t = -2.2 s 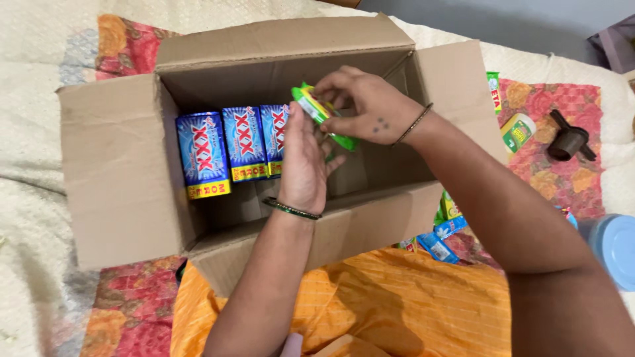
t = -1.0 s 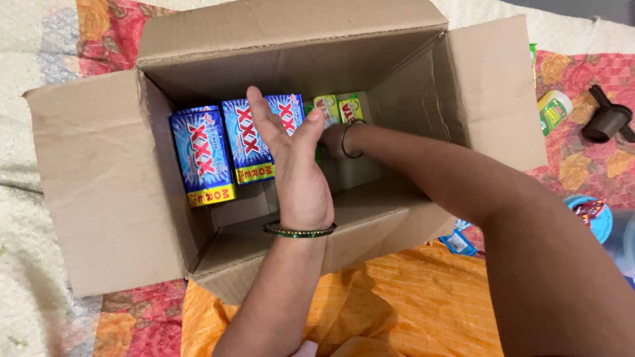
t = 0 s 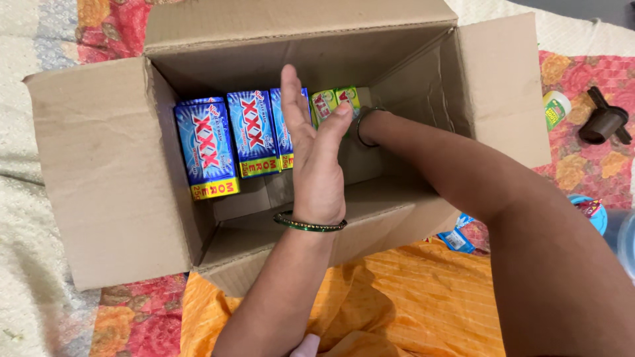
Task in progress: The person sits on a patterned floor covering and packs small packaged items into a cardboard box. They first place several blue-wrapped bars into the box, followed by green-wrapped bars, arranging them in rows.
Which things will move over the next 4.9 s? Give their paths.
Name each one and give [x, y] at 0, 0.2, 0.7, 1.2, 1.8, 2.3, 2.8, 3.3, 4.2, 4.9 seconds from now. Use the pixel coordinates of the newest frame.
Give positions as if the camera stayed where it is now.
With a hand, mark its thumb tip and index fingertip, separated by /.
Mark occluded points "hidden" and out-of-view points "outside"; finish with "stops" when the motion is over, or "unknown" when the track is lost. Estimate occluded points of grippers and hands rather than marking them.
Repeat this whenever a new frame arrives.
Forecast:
green ETA dishwash bar: [348, 117] [353, 109] [400, 128] [400, 128] [400, 128] [400, 128] [400, 128] [400, 128] hidden hidden
green ETA dishwash bar: hidden hidden [526, 189] [526, 189] [526, 189] [576, 225] outside hidden hidden hidden
green ETA dishwash bar: hidden hidden hidden hidden hidden [515, 229] [467, 92] [386, 90] [337, 99] [376, 107]
green ETA dishwash bar: hidden hidden hidden hidden hidden hidden outside [485, 67] [345, 69] [343, 104]
left hand: [341, 113]/[292, 70] [356, 114]/[328, 63] [516, 229]/[524, 187] [376, 189]/[382, 157] [387, 198]/[378, 163] [514, 251]/[505, 220] [494, 92]/[460, 55] [393, 98]/[370, 73] [336, 104]/[320, 82] [307, 100]/[280, 66]
right hand: [355, 142]/[353, 136] [353, 139]/[350, 133] [555, 182]/[545, 178] [407, 221]/[400, 198] [406, 207]/[403, 203] [540, 192]/[539, 181] [602, 105]/[622, 65] [356, 93]/[347, 82] [319, 128]/[308, 116] [398, 105]/[393, 91]

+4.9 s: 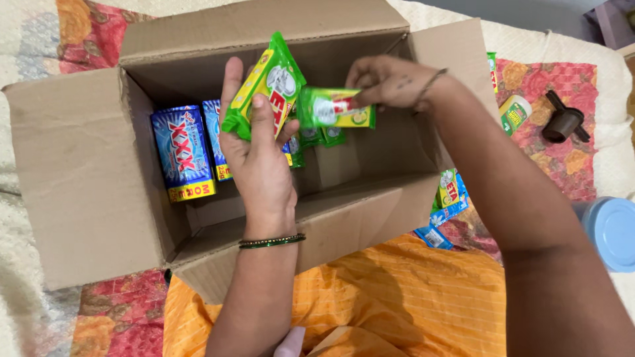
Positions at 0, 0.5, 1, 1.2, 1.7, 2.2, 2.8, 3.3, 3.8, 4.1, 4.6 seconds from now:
green ETA dishwash bar: [337, 108] [316, 148] hidden hidden hidden hidden hidden hidden hidden hidden hidden
green ETA dishwash bar: [268, 87] [278, 75] [281, 97] [275, 90] [283, 86] [282, 96] [322, 121] stops
left hand: [258, 95]/[234, 64] [285, 94]/[264, 61] [283, 101]/[265, 67] [284, 99]/[265, 65] [282, 97]/[265, 67] [268, 101]/[260, 82] [320, 107]/[264, 75] [345, 117]/[288, 80] [344, 117]/[291, 78] [360, 121]/[335, 72] [493, 211]/[484, 179]
right hand: [357, 106]/[352, 93] [310, 129]/[308, 125] [311, 147]/[309, 140] [304, 176]/[299, 169] [339, 169]/[328, 161] [328, 69]/[323, 57] [336, 141]/[345, 110] [334, 139]/[334, 122] [351, 161]/[350, 155] [340, 127]/[343, 123] [491, 173]/[489, 161]

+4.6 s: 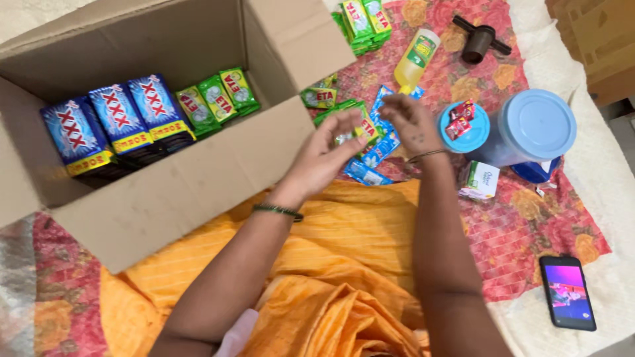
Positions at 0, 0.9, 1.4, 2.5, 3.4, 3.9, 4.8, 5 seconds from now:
small stack of green ETA bars: [335, 121] [303, 131] [303, 139] [313, 68] [37, 57] [65, 73] [66, 75] [66, 80]
thick stack of green ETA bars: [363, 125] [336, 125] [336, 136] [411, 90] outside [28, 40] [54, 37] [47, 44]
green ETA dishwash bar: hidden hidden hidden [425, 81] outside [205, 60] hidden hidden
green ETA dishwash bar: hidden hidden hidden hidden hidden [76, 30] [95, 37] [95, 41]
left hand: [361, 141]/[357, 115] [321, 138]/[306, 138] [321, 148]/[301, 142] [311, 45]/[328, 54] [4, 28]/[9, 19] [15, 42]/[49, 20] [33, 46]/[46, 30] [38, 47]/[40, 35]
right hand: [385, 112]/[383, 102] [329, 136]/[338, 129] [326, 144]/[341, 134] [427, 72]/[411, 63] outside [199, 48]/[202, 41] [196, 75]/[202, 75] outside/[150, 4]

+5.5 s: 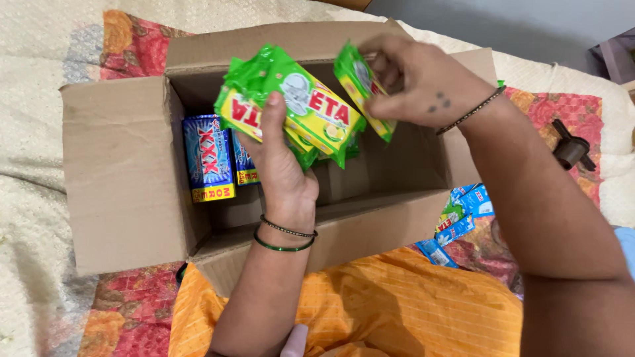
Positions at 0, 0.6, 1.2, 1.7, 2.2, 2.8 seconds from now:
small stack of green ETA bars: [262, 115] [271, 118] [277, 117] [282, 117] [279, 119] [284, 118]
thick stack of green ETA bars: [303, 117] [312, 111] [319, 116] [317, 118] [311, 100] [319, 100]
green ETA dishwash bar: [311, 104] [325, 100] [331, 105] [336, 108] [366, 135] [361, 153]
left hand: [276, 98]/[247, 81] [285, 100]/[259, 81] [293, 98]/[264, 78] [310, 101]/[271, 80] [310, 99]/[267, 83] [320, 100]/[277, 83]
right hand: [371, 106]/[359, 57] [323, 146]/[307, 130] [351, 177]/[333, 160] [336, 138]/[322, 83] [392, 136]/[370, 122] [349, 132]/[350, 121]

